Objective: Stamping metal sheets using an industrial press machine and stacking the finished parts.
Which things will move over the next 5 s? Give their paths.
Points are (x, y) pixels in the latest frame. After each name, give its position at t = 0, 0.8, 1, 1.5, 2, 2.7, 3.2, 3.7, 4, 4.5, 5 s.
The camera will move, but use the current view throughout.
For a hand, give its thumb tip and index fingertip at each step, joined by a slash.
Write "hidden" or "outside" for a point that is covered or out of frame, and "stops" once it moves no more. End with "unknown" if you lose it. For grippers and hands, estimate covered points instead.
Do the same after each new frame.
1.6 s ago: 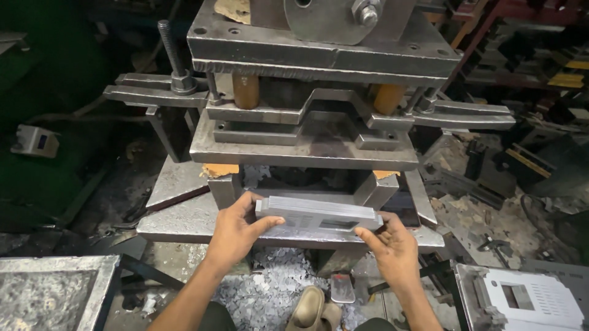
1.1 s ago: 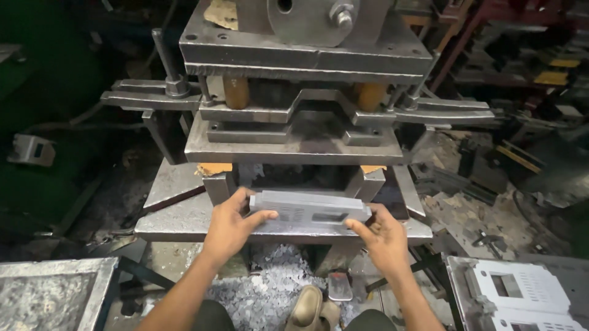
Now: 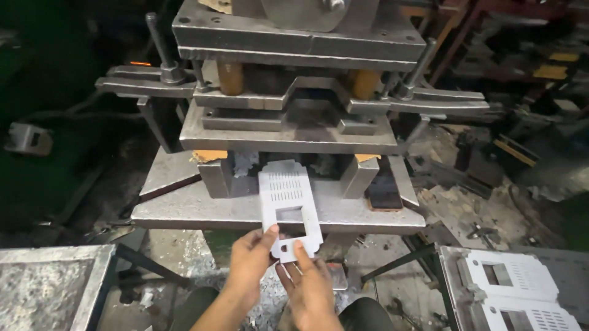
stack of stamped vented metal plates: (289, 208) (264, 211) (263, 210) (265, 208) (270, 209) (263, 209) (266, 211) (261, 209) (262, 214) stops
left hand: (273, 229)/(280, 238) (221, 229)/(225, 234) (223, 227)/(225, 232) (228, 234)/(206, 220) (253, 258)/(246, 189) (246, 235)/(211, 189) (221, 210)/(229, 219) (216, 220)/(219, 225) (221, 227)/(226, 233) stops
right hand: (301, 247)/(300, 247) (272, 237)/(274, 258) (303, 205)/(313, 204) (323, 200)/(320, 189) (324, 202)/(293, 171) (322, 197)/(321, 164) (302, 174)/(315, 182) (307, 179)/(312, 178) (307, 179)/(311, 179) (309, 184)/(313, 180) (305, 183)/(308, 180)

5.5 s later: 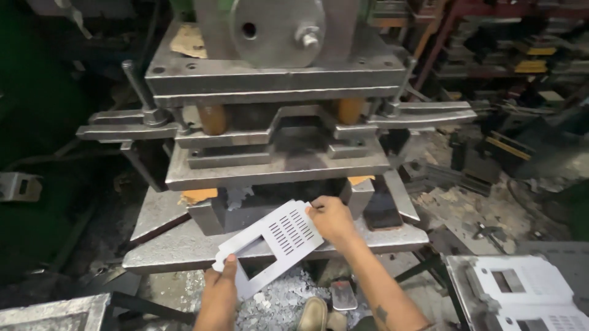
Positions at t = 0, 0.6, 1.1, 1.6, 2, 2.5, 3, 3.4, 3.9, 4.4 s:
stack of stamped vented metal plates: (269, 247) (489, 324) outside outside outside outside outside outside outside outside
left hand: (230, 258)/(227, 268) (355, 292)/(346, 293) outside outside outside outside/(447, 329) outside outside outside outside
right hand: (308, 209)/(313, 208) (480, 296)/(478, 292) outside outside outside outside outside outside outside outside

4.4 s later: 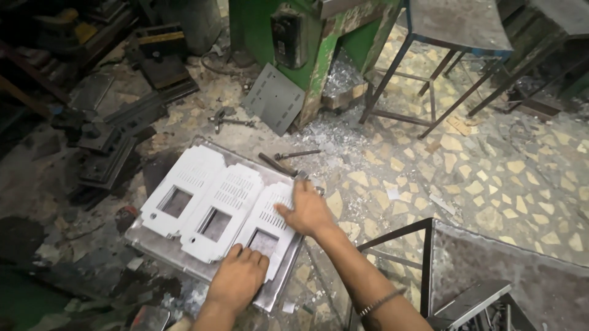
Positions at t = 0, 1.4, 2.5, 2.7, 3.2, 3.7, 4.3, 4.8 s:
stack of stamped vented metal plates: (270, 229) (261, 231) (244, 226) stops
stack of stamped vented metal plates: (183, 190) (183, 190) (183, 190) (183, 190) (183, 190) (187, 192) (182, 195) (172, 220)
stack of stamped vented metal plates: (223, 212) (223, 212) (221, 204) (220, 201) (219, 208) (221, 219) stops
left hand: (256, 271)/(258, 266) (257, 286)/(252, 275) (200, 235)/(215, 232) (196, 235)/(211, 228) (197, 233)/(200, 238) (169, 229)/(171, 232) (153, 245)/(157, 258) (152, 252)/(163, 256)
right hand: (276, 203)/(300, 178) (269, 197)/(290, 185) (241, 159)/(258, 163) (244, 155)/(260, 162) (240, 156)/(254, 162) (209, 161)/(230, 153) (204, 173)/(225, 157) (197, 194)/(213, 177)

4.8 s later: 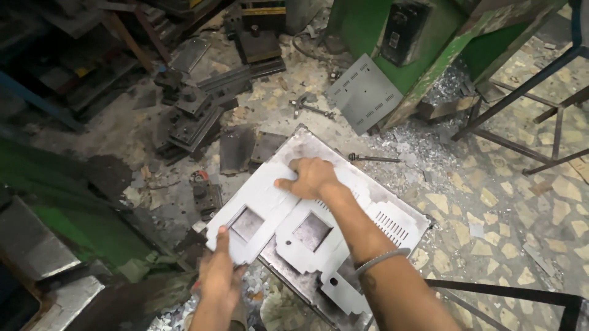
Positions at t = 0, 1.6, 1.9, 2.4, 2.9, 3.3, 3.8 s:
stack of stamped vented metal plates: (257, 211) (342, 290) (367, 281) (370, 263) (367, 259) (360, 258) (354, 256)
left hand: (221, 231)/(227, 236) (300, 324)/(303, 311) (343, 297)/(304, 292) (300, 234)/(250, 209) (286, 218)/(285, 194) (288, 217)/(287, 190) (316, 270)/(310, 275)
right hand: (277, 185)/(292, 170) (363, 228)/(373, 216) (378, 222)/(389, 210) (392, 256)/(396, 255) (368, 272)/(376, 262) (362, 272)/(374, 263) (376, 200)/(382, 197)

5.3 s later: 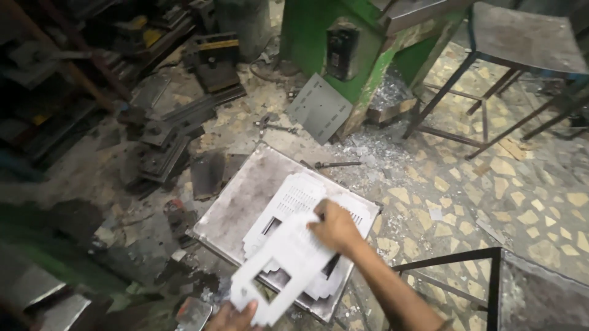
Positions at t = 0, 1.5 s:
stack of stamped vented metal plates: (283, 267) (284, 219)
left hand: (253, 295)/(246, 285) (273, 218)/(265, 192)
right hand: (311, 223)/(319, 212) (361, 243)/(377, 238)

